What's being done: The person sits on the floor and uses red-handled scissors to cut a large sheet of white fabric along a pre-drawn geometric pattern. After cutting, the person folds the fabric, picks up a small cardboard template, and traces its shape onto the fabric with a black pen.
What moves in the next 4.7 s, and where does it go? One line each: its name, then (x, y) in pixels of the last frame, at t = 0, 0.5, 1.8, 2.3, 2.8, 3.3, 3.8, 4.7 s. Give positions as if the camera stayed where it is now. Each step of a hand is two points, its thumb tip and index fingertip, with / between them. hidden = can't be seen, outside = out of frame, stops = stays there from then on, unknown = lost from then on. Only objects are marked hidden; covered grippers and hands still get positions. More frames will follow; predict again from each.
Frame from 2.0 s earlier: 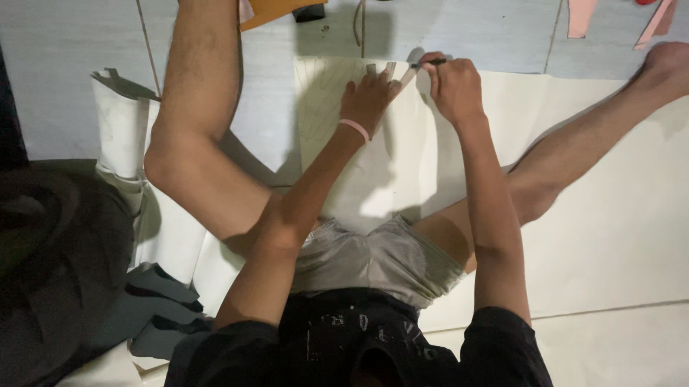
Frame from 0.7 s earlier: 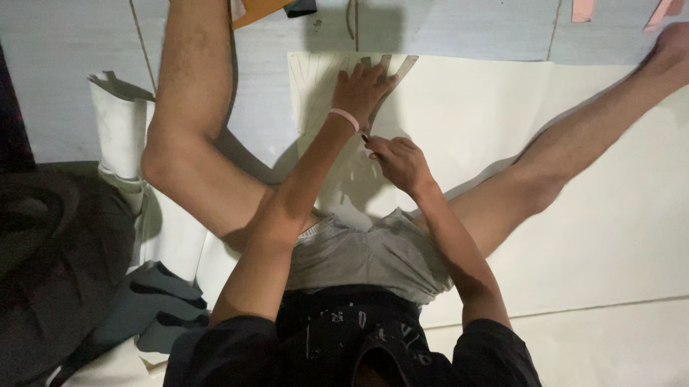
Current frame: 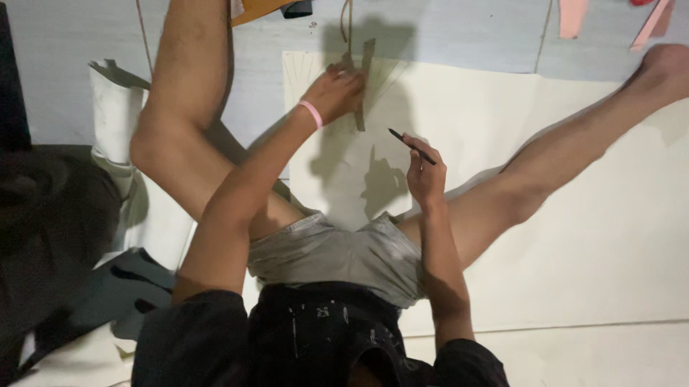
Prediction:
black pen: (412, 147) (428, 138) (434, 137) (431, 140) (430, 140) (430, 140) (430, 139) (375, 132)
three-pronged cardboard template: (360, 86) (361, 84) (401, 103) stops
left hand: (354, 99)/(358, 97) (351, 97)/(360, 96) (368, 133)/(390, 102) (366, 136)/(391, 106) (366, 137)/(393, 107) (365, 136)/(393, 106) (378, 122)/(391, 101) (373, 126)/(410, 100)
right hand: (414, 148)/(409, 139) (432, 138)/(425, 130) (405, 142)/(413, 119) (401, 140)/(410, 119) (400, 139)/(409, 119) (400, 140)/(409, 120) (401, 140)/(410, 121) (379, 137)/(375, 135)

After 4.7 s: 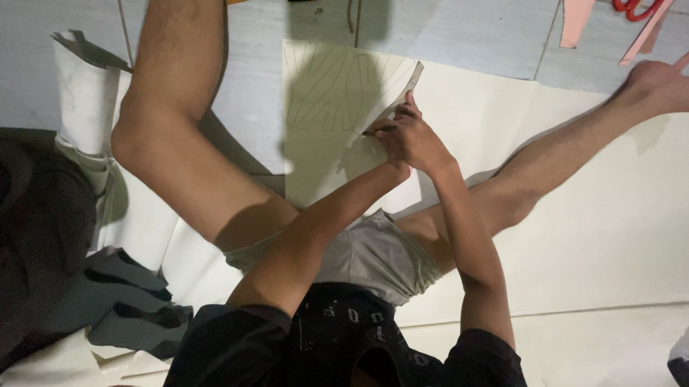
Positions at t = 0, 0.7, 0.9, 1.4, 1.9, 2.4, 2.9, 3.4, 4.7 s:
black pen: (380, 131) (443, 63) (444, 72) (429, 148) (376, 146) (414, 120) (406, 152) (415, 146) (427, 123)
left hand: (375, 124)/(413, 99) (409, 122)/(409, 108) (397, 121)/(403, 115) (390, 115)/(400, 118) (382, 120)/(398, 119) (388, 112)/(402, 100) (375, 121)/(392, 120) stops
right hand: (383, 136)/(379, 134) (439, 62)/(438, 60) (442, 71)/(440, 67) (426, 148)/(424, 139) (378, 157)/(375, 145) (412, 125)/(409, 116) (405, 154)/(402, 145) (410, 147)/(410, 143) (427, 127)/(422, 121)

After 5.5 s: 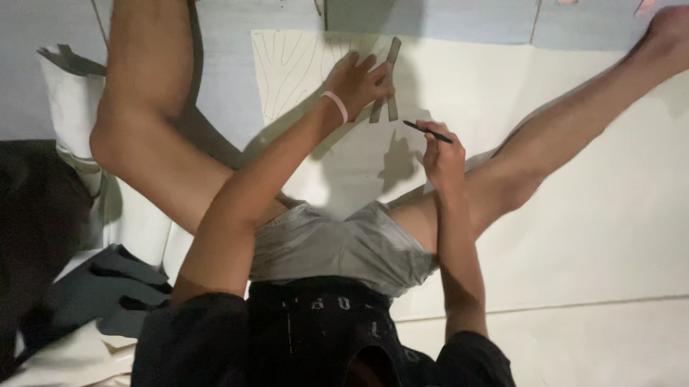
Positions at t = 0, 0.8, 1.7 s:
black pen: (427, 131) (467, 127) (467, 114)
three-pronged cardboard template: (385, 80) (382, 81) (429, 88)
left hand: (357, 101)/(386, 90) (359, 100)/(393, 79) (412, 100)/(409, 80)
right hand: (430, 131)/(425, 125) (472, 125)/(463, 118) (452, 117)/(465, 105)

